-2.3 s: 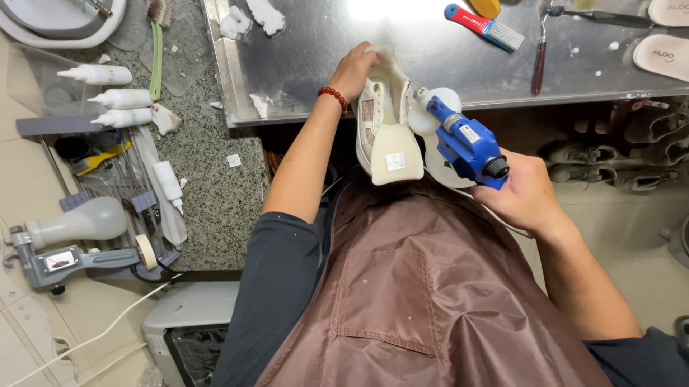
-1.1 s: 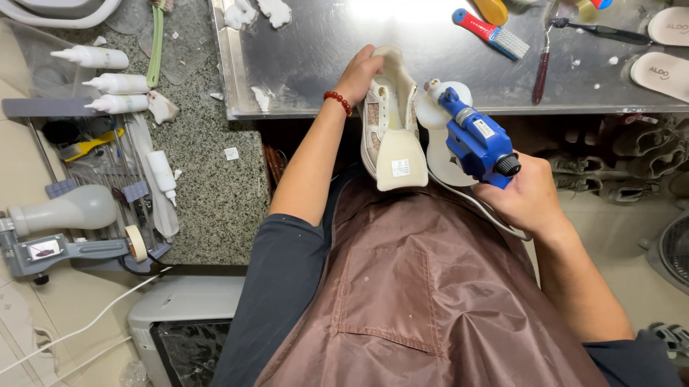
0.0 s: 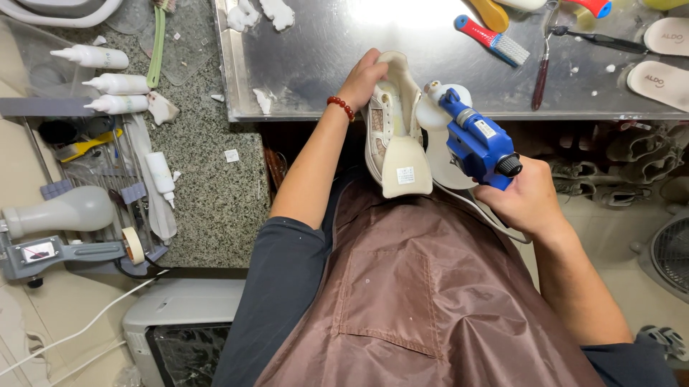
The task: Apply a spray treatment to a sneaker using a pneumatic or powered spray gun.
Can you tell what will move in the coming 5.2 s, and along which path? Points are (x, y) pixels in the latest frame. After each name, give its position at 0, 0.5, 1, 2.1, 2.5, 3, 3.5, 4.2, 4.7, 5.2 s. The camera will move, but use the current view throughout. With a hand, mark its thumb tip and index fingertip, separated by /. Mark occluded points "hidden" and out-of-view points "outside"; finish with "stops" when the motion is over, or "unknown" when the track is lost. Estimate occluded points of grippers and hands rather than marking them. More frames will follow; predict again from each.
cream and beige sneaker: (395, 125) (397, 130) (397, 129) (396, 131) (395, 131) (399, 131) (397, 129) (396, 126) (380, 129) (385, 126)
blue spray gun with white bottle: (472, 140) (478, 146) (479, 160) (478, 163) (474, 164) (482, 160) (479, 158) (492, 153) (508, 152) (484, 160)
left hand: (384, 67)/(384, 71) (386, 82)/(398, 62) (392, 75)/(392, 54) (394, 81)/(395, 57) (392, 81)/(394, 57) (390, 80)/(395, 54) (369, 59)/(386, 50) (370, 53)/(384, 47) (369, 54)/(372, 66) (383, 42)/(372, 67)
right hand: (479, 190)/(482, 170) (483, 196)/(485, 173) (492, 209)/(491, 181) (491, 210)/(491, 186) (491, 210)/(491, 186) (492, 208)/(492, 182) (490, 206)/(490, 178) (495, 204)/(499, 184) (505, 205)/(508, 188) (495, 207)/(497, 187)

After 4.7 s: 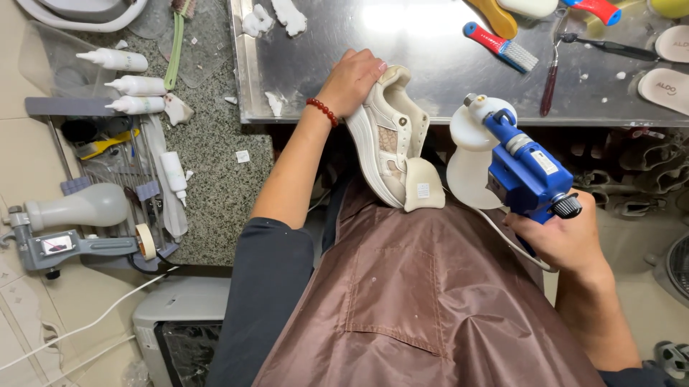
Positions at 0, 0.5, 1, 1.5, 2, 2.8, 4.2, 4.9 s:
cream and beige sneaker: (390, 137) (395, 134) (394, 132) (394, 133) (389, 134) (387, 44) (407, 69) (403, 71)
blue spray gun with white bottle: (517, 163) (492, 170) (494, 169) (491, 170) (500, 163) (523, 160) (491, 165) (475, 164)
left hand: (381, 63)/(384, 75) (395, 52)/(383, 76) (393, 48)/(382, 73) (392, 48)/(382, 70) (389, 57)/(380, 77) (352, 50)/(329, 45) (387, 71)/(378, 70) (385, 59)/(377, 63)
right hand: (513, 216)/(517, 199) (502, 218)/(505, 198) (503, 217)/(504, 197) (499, 218)/(501, 196) (502, 213)/(504, 191) (518, 205)/(519, 182) (495, 214)/(498, 197) (484, 212)/(490, 196)

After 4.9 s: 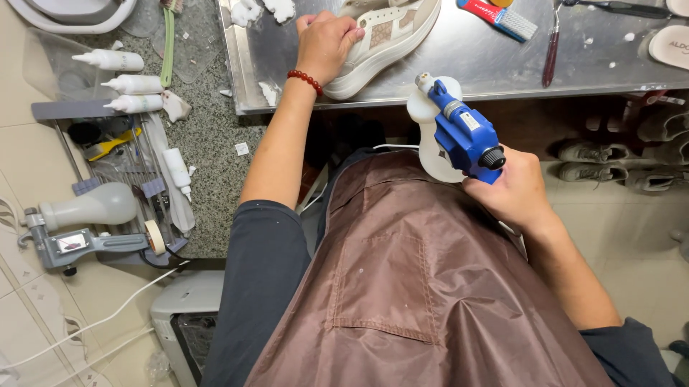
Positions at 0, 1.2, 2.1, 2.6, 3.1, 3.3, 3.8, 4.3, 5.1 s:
cream and beige sneaker: (382, 41) (382, 40) (381, 40) (380, 39) (386, 44) (397, 44) (391, 42) (391, 36) (376, 31)
blue spray gun with white bottle: (458, 131) (461, 133) (469, 133) (464, 135) (469, 134) (479, 134) (476, 138) (476, 134) (461, 124)
left hand: (362, 29)/(355, 34) (359, 28)/(354, 35) (358, 27)/(352, 35) (357, 26)/(351, 33) (370, 30)/(364, 21) (378, 45)/(384, 34) (394, 49)/(390, 38) (383, 14)/(386, 20) (350, 20)/(356, 12)
right hand: (469, 180)/(475, 163) (471, 184)/(475, 161) (479, 184)/(483, 161) (476, 186)/(477, 158) (479, 185)/(481, 160) (485, 185)/(488, 166) (483, 187)/(486, 168) (480, 184)/(484, 167) (469, 176)/(472, 150)

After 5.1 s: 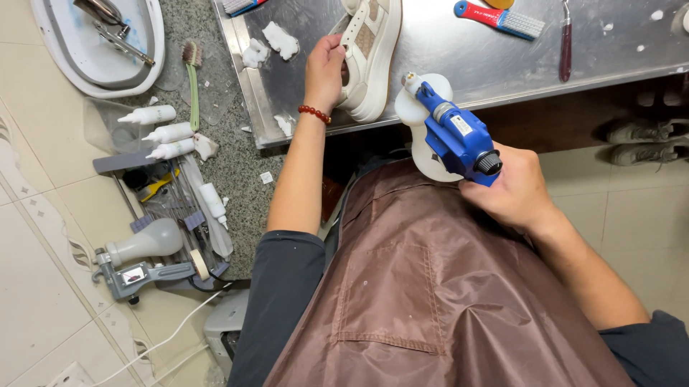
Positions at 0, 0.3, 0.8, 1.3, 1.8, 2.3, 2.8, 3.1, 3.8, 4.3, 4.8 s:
cream and beige sneaker: (368, 52) (367, 56) (364, 58) (362, 58) (361, 57) (371, 49) (385, 27) (378, 15) (381, 40) (382, 53) (385, 53)
blue spray gun with white bottle: (450, 132) (451, 129) (450, 134) (449, 137) (452, 134) (464, 133) (477, 127) (472, 135) (476, 142) (483, 139) (469, 147)
left hand: (342, 46)/(347, 38) (341, 50)/(347, 42) (338, 51)/(344, 42) (336, 51)/(344, 40) (335, 48)/(342, 38) (355, 36)/(366, 29) outside/(386, 4) outside (359, 22)/(371, 15) (372, 60)/(385, 45) (366, 58)/(382, 47)
right hand: (465, 182)/(465, 156) (467, 179)/(470, 156) (475, 183)/(473, 161) (473, 184)/(470, 160) (473, 182)/(473, 160) (479, 183)/(481, 159) (484, 178)/(487, 158) (481, 184)/(484, 164) (486, 191)/(486, 174) (487, 192)/(488, 174) (481, 196)/(483, 172)

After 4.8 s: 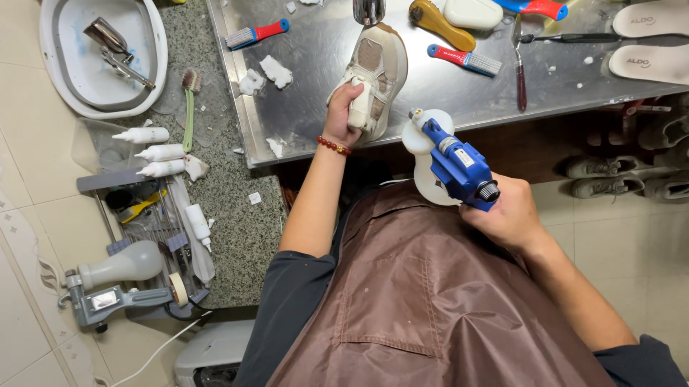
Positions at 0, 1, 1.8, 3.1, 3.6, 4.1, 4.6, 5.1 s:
cream and beige sneaker: (374, 82) (360, 78) (360, 78) (387, 74) stops
blue spray gun with white bottle: (452, 162) (440, 159) (442, 162) (480, 156) (489, 152) (498, 152) (482, 149) (482, 148)
left hand: (357, 85)/(371, 77) (346, 80)/(359, 78) (347, 79)/(360, 77) (385, 75)/(398, 72) (409, 79)/(408, 66) (386, 79)/(390, 67) (389, 78)/(395, 69) (397, 78)/(401, 67)
right hand: (465, 207)/(465, 185) (456, 203)/(457, 185) (459, 206)/(457, 184) (479, 206)/(483, 188) (487, 200)/(492, 183) (491, 204)/(494, 182) (479, 199)/(484, 185) (481, 193)/(483, 178)

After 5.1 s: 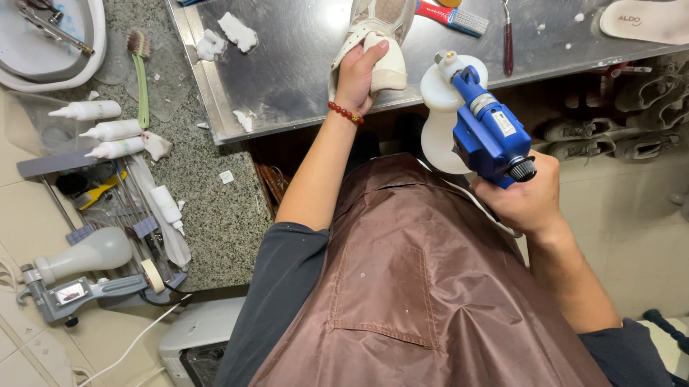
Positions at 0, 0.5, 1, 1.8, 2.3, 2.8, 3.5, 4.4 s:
cream and beige sneaker: (374, 39) (375, 41) (375, 42) (374, 38) (364, 48) stops
left hand: (384, 43)/(387, 29) (385, 45)/(389, 31) (386, 47)/(390, 29) (385, 43)/(387, 26) (393, 54)/(390, 41) stops

